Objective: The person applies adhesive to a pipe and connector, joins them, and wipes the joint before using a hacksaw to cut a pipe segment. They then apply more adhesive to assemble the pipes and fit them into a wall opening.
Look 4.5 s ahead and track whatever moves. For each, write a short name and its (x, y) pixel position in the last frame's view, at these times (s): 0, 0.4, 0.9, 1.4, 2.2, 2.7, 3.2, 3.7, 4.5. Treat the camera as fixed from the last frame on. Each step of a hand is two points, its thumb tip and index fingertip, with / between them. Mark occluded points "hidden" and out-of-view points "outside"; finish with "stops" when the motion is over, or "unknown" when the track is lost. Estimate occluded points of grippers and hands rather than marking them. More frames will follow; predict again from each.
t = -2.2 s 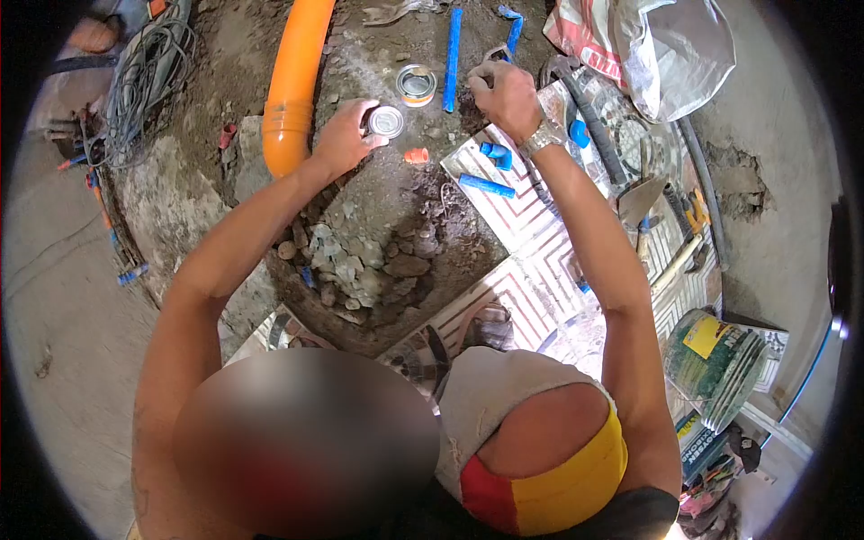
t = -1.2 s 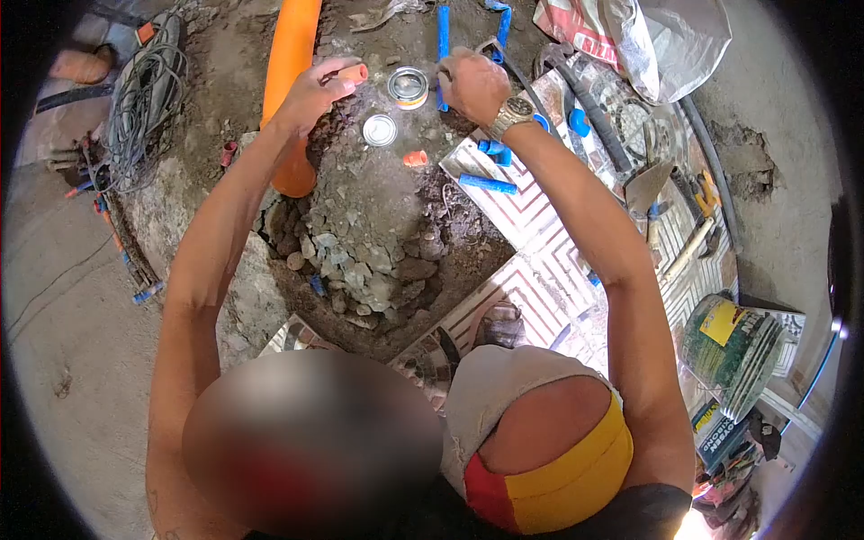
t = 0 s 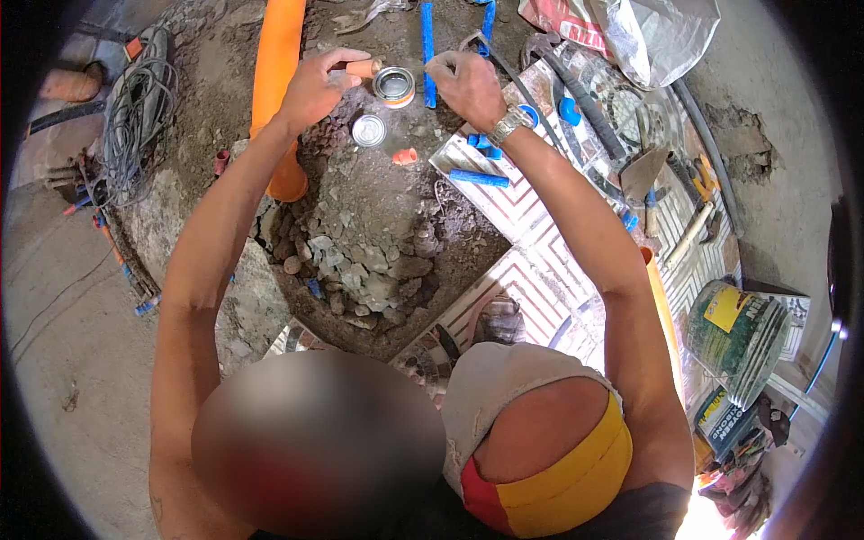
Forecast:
short orange pipe sleeve: (362, 69) (358, 65) (356, 69) (356, 118) (447, 157) stops
blue elbow connector: (485, 146) (485, 146) (485, 146) (485, 146) (485, 146) (493, 126) (330, 83) (359, 72) (368, 64)
thin adhesive applicator stick: (404, 65) (420, 62) (410, 64) (444, 57) (497, 51) (466, 56) (437, 63) (410, 70) (422, 70)
left hand: (355, 78)/(365, 55) (353, 62)/(366, 53) (354, 63)/(349, 76) (355, 126)/(348, 112) (456, 160)/(453, 148) (500, 144)/(499, 122) (330, 82)/(329, 81) (365, 72)/(360, 78) (366, 65)/(368, 62)
right hand: (432, 67)/(432, 66) (429, 64)/(426, 60) (426, 70)/(422, 64) (479, 72)/(467, 68) (520, 84)/(510, 82) (499, 57)/(489, 55) (419, 79)/(427, 74) (438, 66)/(441, 63) (445, 73)/(448, 75)

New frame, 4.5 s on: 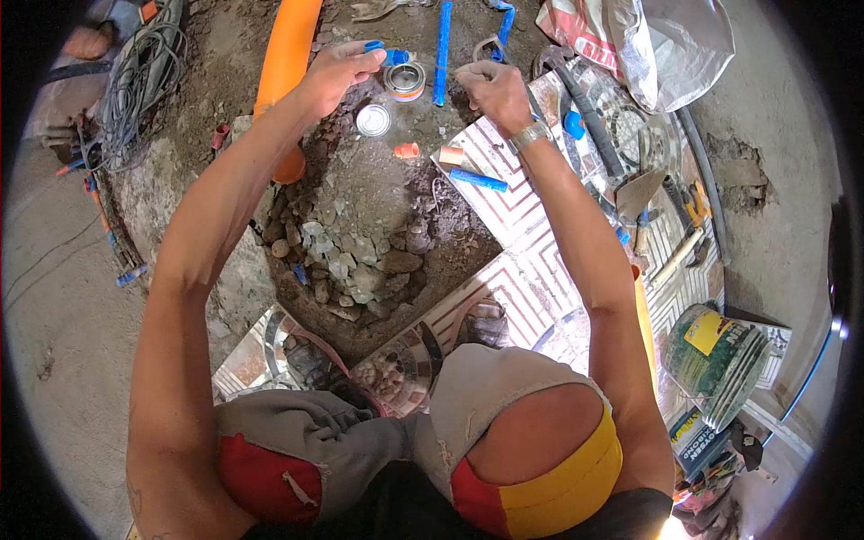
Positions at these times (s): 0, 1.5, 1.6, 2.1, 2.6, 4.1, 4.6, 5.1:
short orange pipe sleeve: (451, 155) (451, 155) (451, 155) (415, 143) (384, 135) (345, 415) (339, 398) (282, 357)
blue elbow connector: (383, 54) (363, 52) (360, 55) (335, 108) (325, 138) (330, 369) (328, 353) (271, 292)
thin adhesive applicator stick: (437, 66) (398, 114) (401, 115) (392, 115) stops
left hand: (383, 54)/(383, 51) (358, 53)/(352, 62) (351, 54)/(341, 71) (326, 114)/(328, 104) (324, 161)/(313, 137) (318, 391)/(335, 366) (321, 382)/(333, 361) (308, 375)/(230, 290)
right hand: (459, 72)/(462, 75) (424, 116)/(422, 108) (435, 109)/(436, 94) (423, 153)/(409, 115) (403, 121)/(382, 117) (371, 409)/(295, 361) (364, 401)/(295, 350) (306, 400)/(269, 249)

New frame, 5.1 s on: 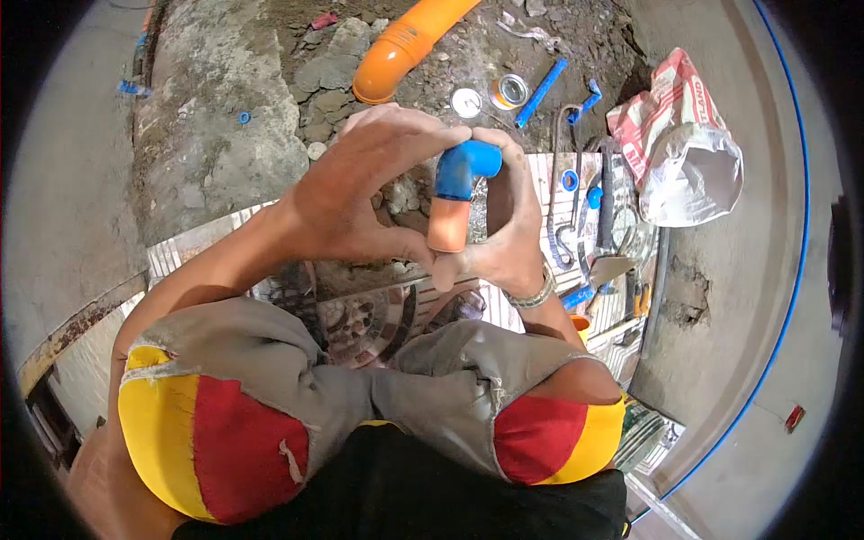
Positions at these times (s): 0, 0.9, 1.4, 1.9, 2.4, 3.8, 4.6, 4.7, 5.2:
short orange pipe sleeve: (448, 224) (358, 160) (312, 199) (282, 227) (282, 231) (346, 122) (381, 233) (386, 237) (392, 225)
blue elbow connector: (462, 166) (348, 179) (264, 233) (266, 234) (277, 237) (312, 141) (374, 215) (382, 216) (393, 210)
left hand: (423, 261)/(465, 135) (336, 183)/(361, 195) (267, 237)/(259, 242) (269, 228)/(257, 228) (269, 208)/(265, 221) (323, 146)/(305, 145) (370, 235)/(362, 194) (377, 247)/(372, 180) (382, 222)/(384, 182)
right hand: (429, 281)/(474, 135) (357, 200)/(357, 187) (397, 267)/(405, 262) (434, 290)/(441, 290) (431, 286)/(439, 286) (456, 218)/(457, 212) (412, 259)/(431, 228) (413, 263)/(433, 234) (412, 242)/(431, 225)

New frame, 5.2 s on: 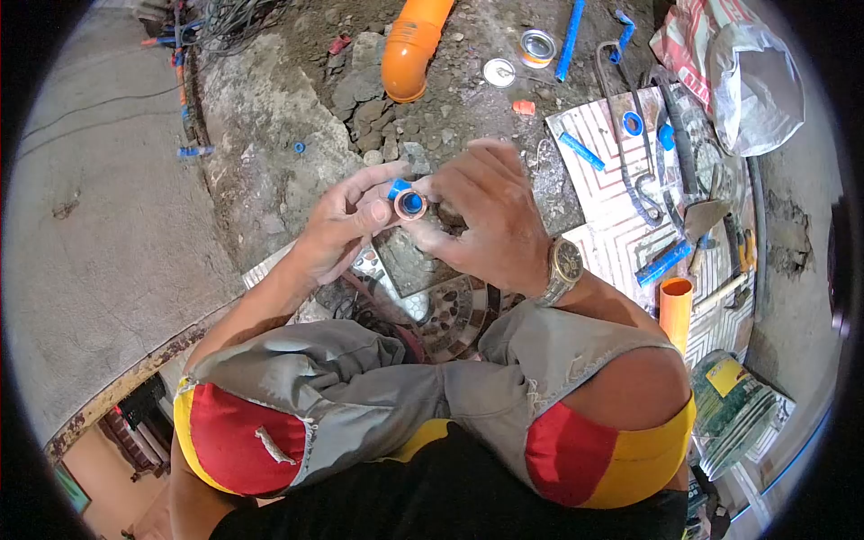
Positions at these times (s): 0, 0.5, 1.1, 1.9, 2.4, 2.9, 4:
short orange pipe sleeve: (410, 205) (465, 183) (507, 166) (453, 176) (457, 195) (503, 159) (444, 205)
blue elbow connector: (400, 190) (435, 188) (481, 188) (459, 211) (478, 199) (502, 191) (422, 224)
dirty white rag: (280, 307) (280, 307) (299, 241) (404, 204) (422, 211) (422, 215) (411, 245)
left hand: (380, 203)/(404, 169) (277, 261)/(257, 237) (327, 275)/(330, 262) (400, 186)/(389, 180) (427, 203)/(439, 183) (409, 205)/(424, 195) (414, 216)/(419, 209)
right hand: (423, 216)/(434, 194) (472, 191)/(478, 174) (509, 175)/(509, 154) (456, 188)/(458, 170) (452, 203)/(467, 184) (507, 154)/(511, 151) (445, 199)/(465, 203)

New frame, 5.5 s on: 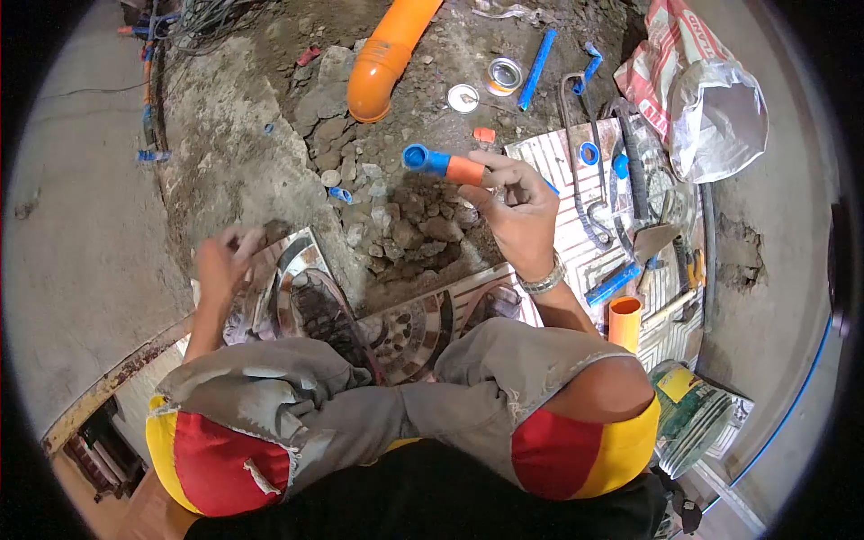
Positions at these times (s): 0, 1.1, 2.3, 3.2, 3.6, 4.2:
short orange pipe sleeve: (466, 170) (380, 221) (371, 248) (374, 283) (370, 262) (364, 236)
blue elbow connector: (424, 159) (352, 201) (364, 211) (385, 240) (366, 226) (352, 205)
small orange pipe offcut: (485, 135) (483, 138) (425, 223) (449, 239) (459, 246) hidden
left hand: (253, 235)/(245, 238) (376, 227)/(382, 209) (369, 247)/(367, 186) (388, 258)/(389, 248) (372, 246)/(368, 219) (350, 212)/(351, 196)
right hand: (467, 191)/(481, 175) (484, 150)/(487, 139) (402, 224)/(395, 205) (405, 246)/(409, 254) (426, 227)/(445, 261) (547, 196)/(558, 185)

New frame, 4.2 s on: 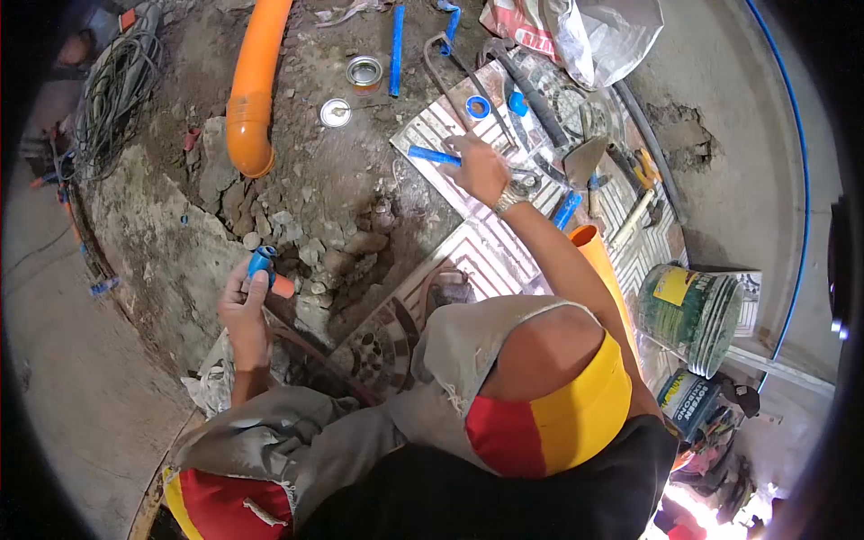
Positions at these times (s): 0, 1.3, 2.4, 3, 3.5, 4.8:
open adhesive can: (365, 73) (365, 73) (322, 37) (317, 40) (318, 48) (316, 35)
short orange pipe sleeve: (282, 286) (301, 288) (216, 305) (223, 301) (226, 297) (224, 293)
blue elbow connector: (261, 265) (283, 266) (192, 302) (200, 296) (202, 292) (202, 288)
short blue pipe piece: (435, 155) (455, 120) stops
left hand: (259, 272)/(258, 256) (267, 265)/(288, 255) (186, 310)/(195, 299) (193, 303)/(200, 293) (197, 300)/(205, 291) (193, 296)/(204, 288)
right hand: (444, 168)/(452, 152) (423, 129)/(418, 119) (326, 52)/(332, 30) (323, 52)/(322, 31) (328, 60)/(323, 38) (345, 78)/(358, 60)

